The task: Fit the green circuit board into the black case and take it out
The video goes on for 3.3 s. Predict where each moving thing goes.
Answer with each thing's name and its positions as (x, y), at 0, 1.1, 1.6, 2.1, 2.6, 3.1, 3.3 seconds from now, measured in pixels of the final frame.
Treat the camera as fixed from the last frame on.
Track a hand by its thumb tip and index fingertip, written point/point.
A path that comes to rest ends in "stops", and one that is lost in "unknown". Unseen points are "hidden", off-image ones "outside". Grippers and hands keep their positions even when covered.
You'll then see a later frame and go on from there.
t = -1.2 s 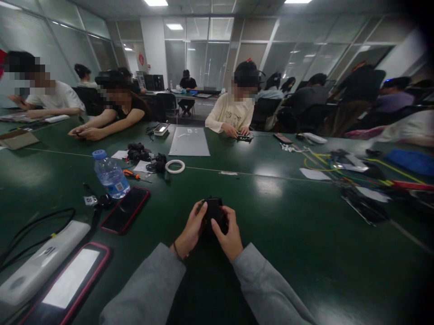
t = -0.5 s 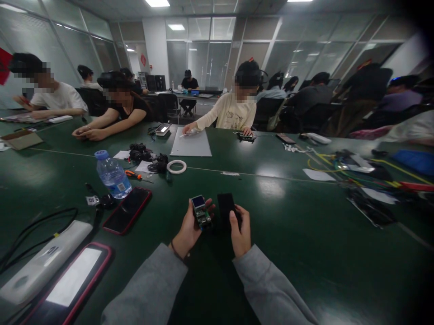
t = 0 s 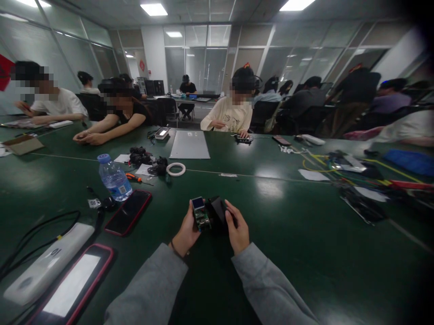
green circuit board with small screen: (201, 213) (194, 209) (195, 210) (197, 210) (197, 205) (204, 205) (205, 204)
black case: (218, 215) (230, 210) hidden hidden hidden (372, 243) (372, 243)
right hand: (228, 213)/(225, 204) (232, 216)/(243, 202) unknown

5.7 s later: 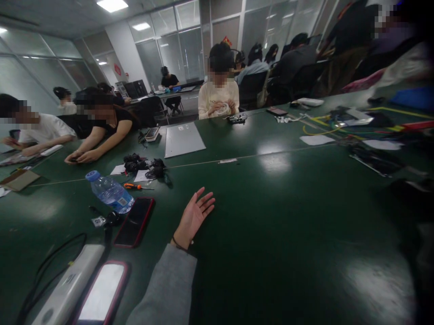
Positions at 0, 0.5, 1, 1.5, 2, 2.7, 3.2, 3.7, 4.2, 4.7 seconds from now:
green circuit board with small screen: hidden hidden hidden (211, 207) (221, 196) (215, 200) (221, 202) (223, 196) hidden hidden
black case: hidden hidden (331, 187) (205, 214) (219, 200) (215, 202) (221, 206) (232, 201) (211, 205) (211, 206)
left hand: (197, 195)/(203, 189) (196, 196)/(203, 190) (196, 196)/(203, 191) (196, 196)/(198, 189) (209, 202)/(202, 190) (217, 206)/(208, 190) (222, 210)/(213, 189) (226, 210)/(220, 195) (207, 200)/(216, 196) (204, 198)/(216, 195)

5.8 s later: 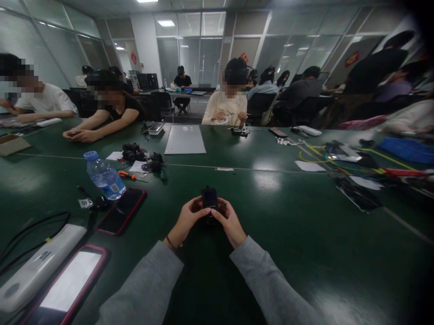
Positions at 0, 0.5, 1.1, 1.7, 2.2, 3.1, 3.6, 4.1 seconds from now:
black case: (210, 205) (211, 207) (208, 208) (211, 208) (208, 209) (204, 212) (210, 206) (211, 205)
left hand: (208, 209)/(205, 196) (207, 209)/(205, 196) (205, 207)/(202, 197) (198, 199)/(207, 198) (198, 200)/(204, 199) (198, 200)/(204, 199) (189, 195)/(200, 195) (190, 195)/(202, 196)
right hand: (213, 210)/(216, 199) (212, 211)/(215, 199) (204, 219)/(213, 198) (210, 215)/(215, 199) (206, 220)/(214, 203) (207, 218)/(212, 203) (221, 208)/(224, 194) (216, 207)/(222, 194)

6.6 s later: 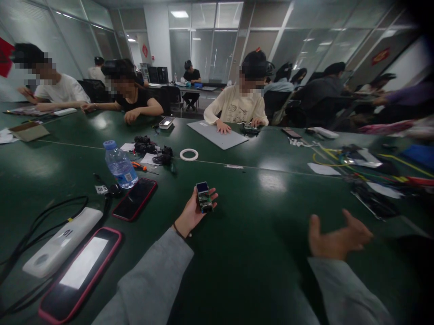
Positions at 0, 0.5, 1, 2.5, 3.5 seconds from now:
green circuit board with small screen: (204, 198) (207, 198) (211, 200) (223, 205) (232, 200)
left hand: (197, 187)/(208, 187) (199, 187)/(212, 189) (204, 188)/(215, 191) (215, 199)/(219, 196) (217, 200)/(217, 192)

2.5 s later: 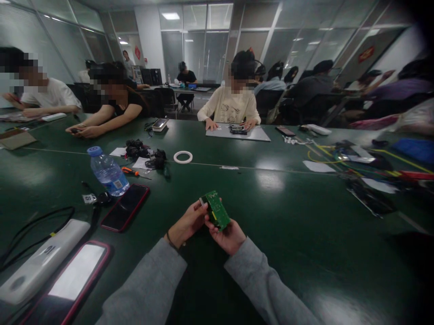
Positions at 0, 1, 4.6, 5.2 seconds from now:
green circuit board with small screen: (217, 210) (227, 205) (299, 215) (213, 207)
black case: (414, 255) (414, 255) (294, 224) (214, 215)
left hand: (208, 204)/(213, 201) (210, 205)/(210, 196) (197, 196)/(203, 194) (212, 207)/(210, 194)
right hand: (219, 213)/(207, 213) (222, 209)/(222, 201) (286, 222)/(289, 206) (223, 217)/(217, 204)

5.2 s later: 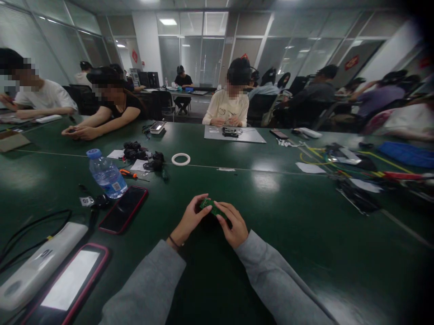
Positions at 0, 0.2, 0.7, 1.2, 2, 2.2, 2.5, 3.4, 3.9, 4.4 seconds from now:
left hand: (210, 208)/(208, 195) (212, 211)/(209, 196) (211, 210)/(209, 197) (210, 208)/(208, 197) (207, 208)/(205, 192) (209, 210)/(208, 195) (211, 212)/(210, 200) (210, 210)/(207, 200) (206, 204)/(205, 197) (192, 194)/(211, 197)
right hand: (220, 217)/(215, 204) (221, 216)/(216, 203) (219, 219)/(214, 208) (220, 223)/(222, 206) (217, 219)/(221, 213) (223, 212)/(221, 213) (224, 208)/(214, 209) (218, 213)/(218, 203) (219, 212)/(216, 204) (213, 212)/(212, 206)

